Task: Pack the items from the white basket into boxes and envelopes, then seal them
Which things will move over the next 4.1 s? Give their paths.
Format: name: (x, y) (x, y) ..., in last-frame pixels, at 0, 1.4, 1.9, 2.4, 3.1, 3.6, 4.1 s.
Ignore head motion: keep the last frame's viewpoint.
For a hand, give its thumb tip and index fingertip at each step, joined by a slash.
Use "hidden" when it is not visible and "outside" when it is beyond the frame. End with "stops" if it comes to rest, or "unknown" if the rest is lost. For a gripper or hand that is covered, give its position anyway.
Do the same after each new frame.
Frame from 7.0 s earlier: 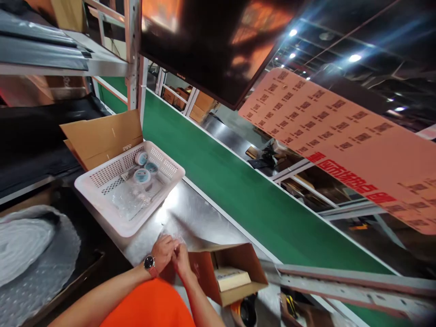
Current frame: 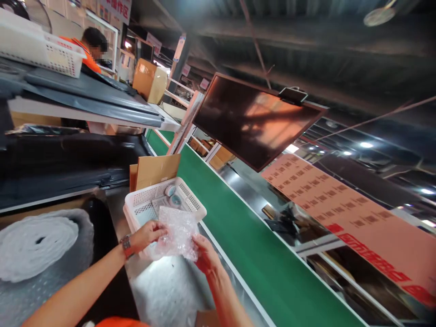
bubble wrap pouch: (177, 233) (143, 220) (163, 225) (186, 230) (223, 291) (231, 324) (241, 326)
round white jars with blue lids: (172, 193) (172, 193) (168, 192) (208, 230) hidden hidden hidden
left hand: (175, 235)/(167, 241) (135, 214)/(133, 213) unknown
right hand: (191, 232)/(186, 237) (175, 202)/(177, 195) (168, 197)/(173, 191) (204, 233)/(200, 232) (221, 299)/(224, 280) outside/(227, 289) (240, 319)/(234, 321)

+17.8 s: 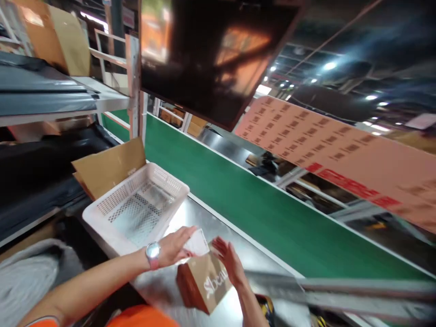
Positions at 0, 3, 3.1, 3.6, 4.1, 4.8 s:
white shipping label: (198, 243) outside outside (242, 324) (227, 284) (219, 270)
left hand: (186, 255)/(197, 227) outside outside (243, 319)/(228, 315) (228, 276)/(223, 275) (211, 305)/(213, 285)

